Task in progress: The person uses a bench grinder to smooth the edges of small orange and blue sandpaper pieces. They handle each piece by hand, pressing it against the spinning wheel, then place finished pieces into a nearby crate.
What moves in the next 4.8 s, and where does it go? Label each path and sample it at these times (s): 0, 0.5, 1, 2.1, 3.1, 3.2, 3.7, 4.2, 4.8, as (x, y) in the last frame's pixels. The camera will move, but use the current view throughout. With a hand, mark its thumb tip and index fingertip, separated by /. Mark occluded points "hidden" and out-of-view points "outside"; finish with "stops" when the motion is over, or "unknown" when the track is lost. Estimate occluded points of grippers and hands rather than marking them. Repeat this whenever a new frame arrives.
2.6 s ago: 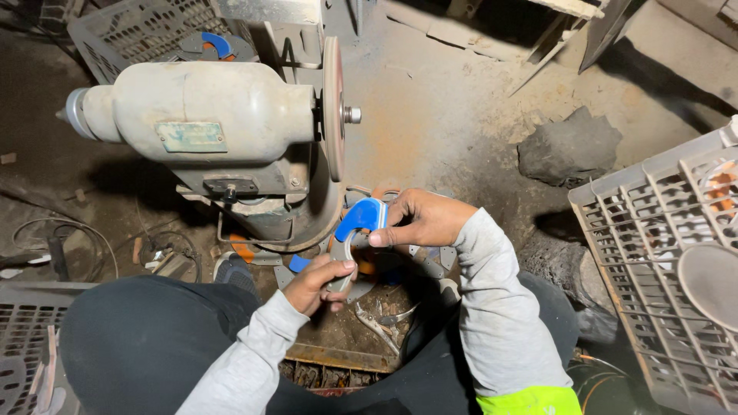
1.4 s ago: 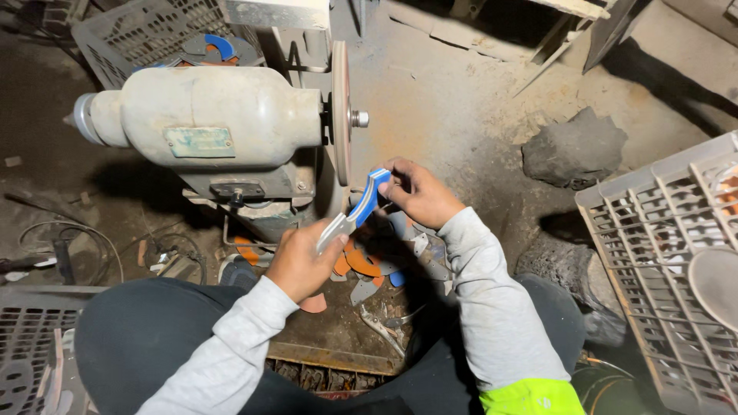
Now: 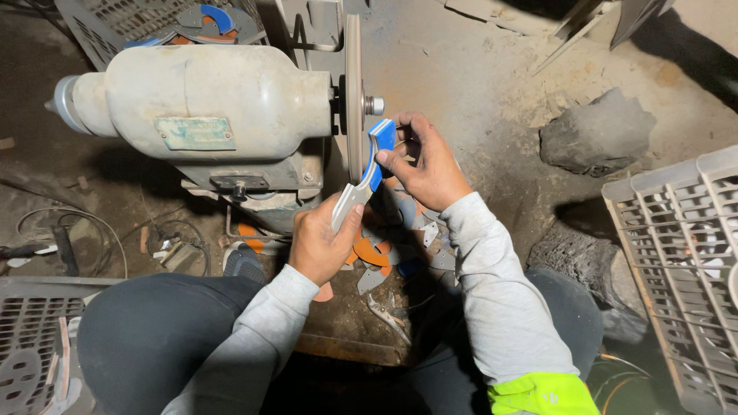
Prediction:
blue and gray curved piece: (367, 182) (365, 183) (355, 192) (367, 184) (363, 188) (359, 191) (347, 206) (346, 207) (350, 201)
left hand: (359, 206)/(357, 197) (354, 208)/(351, 205) (337, 216)/(338, 211) (358, 213)/(358, 207) (347, 213)/(349, 205) (343, 215)/(345, 208) (324, 224)/(329, 220) (319, 230)/(323, 219) (331, 218)/(330, 211)
right hand: (380, 158)/(390, 127) (378, 161)/(390, 133) (372, 171)/(385, 150) (383, 163)/(392, 132) (376, 165)/(388, 139) (375, 167)/(387, 142) (365, 185)/(383, 172) (367, 203)/(380, 187) (370, 181)/(385, 164)

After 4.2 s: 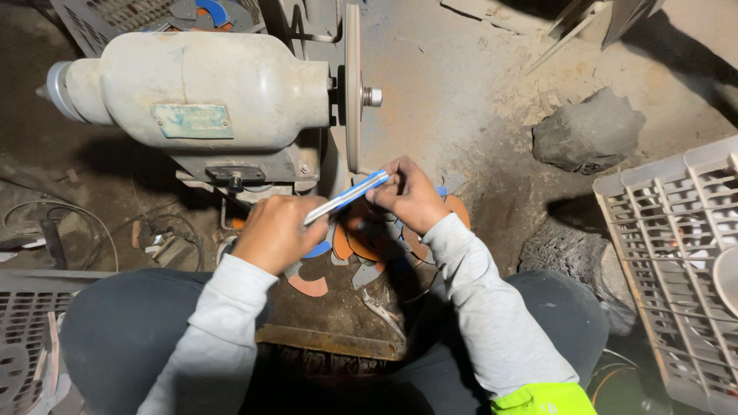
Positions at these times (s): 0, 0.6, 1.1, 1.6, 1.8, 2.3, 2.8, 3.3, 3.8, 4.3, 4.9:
blue and gray curved piece: (347, 197) (352, 191) (341, 202) (358, 201) (361, 192) (370, 196) (375, 188) (370, 175) (368, 178) (352, 191) (359, 204)
left hand: (320, 219)/(325, 209) (334, 206)/(332, 200) (317, 213)/(320, 206) (332, 231)/(338, 208) (333, 232)/(342, 193) (342, 231)/(347, 204) (362, 213)/(337, 178) (361, 198)/(339, 176) (355, 201)/(339, 172) (334, 215)/(327, 180) (324, 204)/(330, 196)
right hand: (367, 194)/(381, 178) (372, 171)/(386, 155) (361, 186)/(381, 176) (394, 198)/(395, 178) (403, 196)/(401, 172) (403, 197)/(411, 170) (398, 156)/(398, 160) (391, 137)/(397, 144) (389, 142)/(393, 147) (378, 165)/(383, 172) (397, 185)/(392, 186)

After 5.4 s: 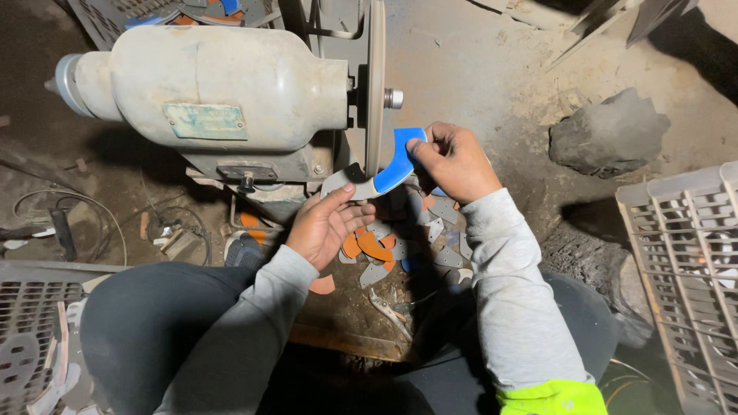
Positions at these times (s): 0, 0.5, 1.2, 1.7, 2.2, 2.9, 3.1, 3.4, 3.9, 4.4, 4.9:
blue and gray curved piece: (382, 181) (375, 183) (349, 206) (380, 197) (384, 182) (382, 176) (382, 177) (380, 180) (361, 192) (342, 217) (372, 192)
left hand: (345, 187)/(360, 186) (338, 187)/(352, 185) (315, 202)/(324, 201) (341, 199)/(354, 193) (352, 187)/(364, 184) (351, 185)/(360, 184) (350, 183)/(361, 182) (348, 184)/(356, 184) (326, 192)/(333, 189) (308, 201)/(306, 188) (331, 187)/(342, 183)
right hand: (413, 145)/(419, 156) (405, 149)/(410, 159) (382, 184)/(389, 197) (409, 166)/(414, 175) (409, 143)/(415, 153) (404, 132)/(411, 141) (407, 132)/(413, 142) (403, 136)/(411, 146) (390, 159)/(398, 170) (381, 207)/(383, 212) (406, 164)/(407, 170)

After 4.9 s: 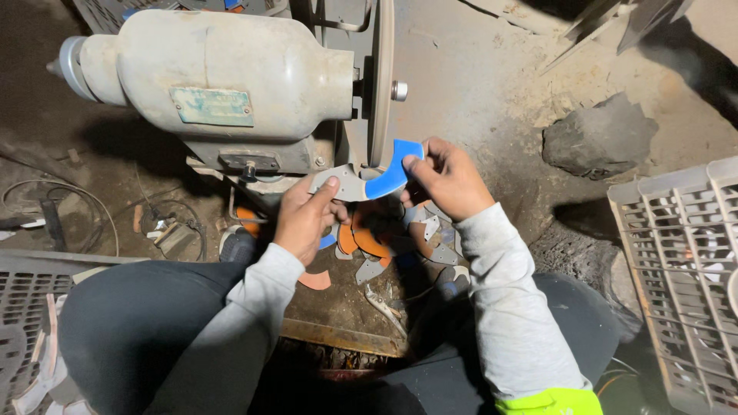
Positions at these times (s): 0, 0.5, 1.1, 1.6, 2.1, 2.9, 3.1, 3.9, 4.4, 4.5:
blue and gray curved piece: (374, 187) (369, 179) (343, 206) (354, 204) (370, 201) (378, 181) (366, 186) (346, 220) (358, 214) (360, 217)
left hand: (334, 181)/(343, 178) (331, 176)/(343, 174) (309, 190)/(319, 192) (332, 219)/(329, 203) (330, 192)/(332, 188) (335, 179)/(349, 181) (325, 179)/(337, 183) (317, 241)/(316, 221) (299, 243)/(306, 221) (307, 240)/(307, 220)
right hand: (408, 159)/(409, 166) (399, 147)/(399, 152) (378, 190)/(382, 196) (393, 205)/(383, 187) (410, 183)/(408, 184) (407, 145)/(410, 153) (397, 154)/(400, 164) (381, 227)/(374, 209) (405, 228)/(411, 206) (403, 233)/(416, 210)

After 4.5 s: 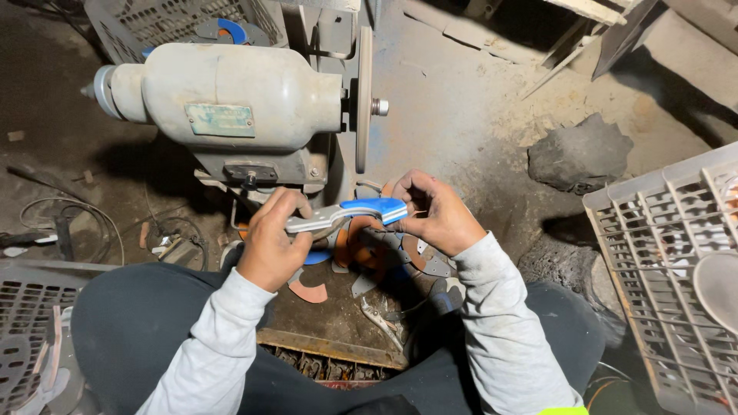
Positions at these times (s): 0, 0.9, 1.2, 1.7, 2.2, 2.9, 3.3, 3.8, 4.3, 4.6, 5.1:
blue and gray curved piece: (349, 210) (367, 238) (377, 227) (396, 188) (393, 178) (385, 173) (381, 158) (410, 225) (440, 232) (396, 235) (339, 265)
left hand: (303, 229)/(303, 211) (355, 261)/(351, 223) (392, 256)/(384, 211) (442, 197)/(436, 180) (443, 189)/(435, 171) (438, 197)/(434, 177) (419, 211)/(424, 192) (443, 256)/(428, 254) (454, 278)/(457, 271) (353, 230)/(356, 233) (328, 236)/(332, 252)
right hand: (387, 225)/(398, 204) (406, 228)/(404, 227) (398, 244)/(397, 225) (407, 192)/(411, 171) (398, 175)/(403, 156) (388, 173)/(398, 156) (383, 163)/(396, 150) (422, 218)/(414, 209) (442, 205)/(435, 207) (447, 214)/(436, 210) (357, 287)/(361, 262)

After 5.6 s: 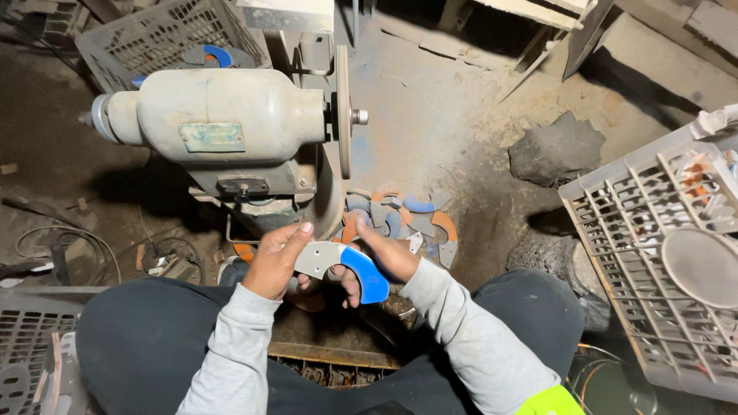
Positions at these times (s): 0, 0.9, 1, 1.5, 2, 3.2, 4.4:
blue and gray curved piece: (348, 261) (361, 259) (388, 254) outside outside hidden hidden
left hand: (307, 226)/(314, 249) (326, 246)/(330, 257) (328, 254)/(329, 265) (349, 261)/(345, 261) (322, 274)/(320, 255) (333, 277)/(328, 267) (389, 222)/(397, 232)
right hand: (364, 221)/(343, 274) (371, 234)/(363, 253) (397, 264)/(389, 250) outside (367, 257)/(375, 248) (386, 171)/(388, 176) (365, 151)/(375, 170)

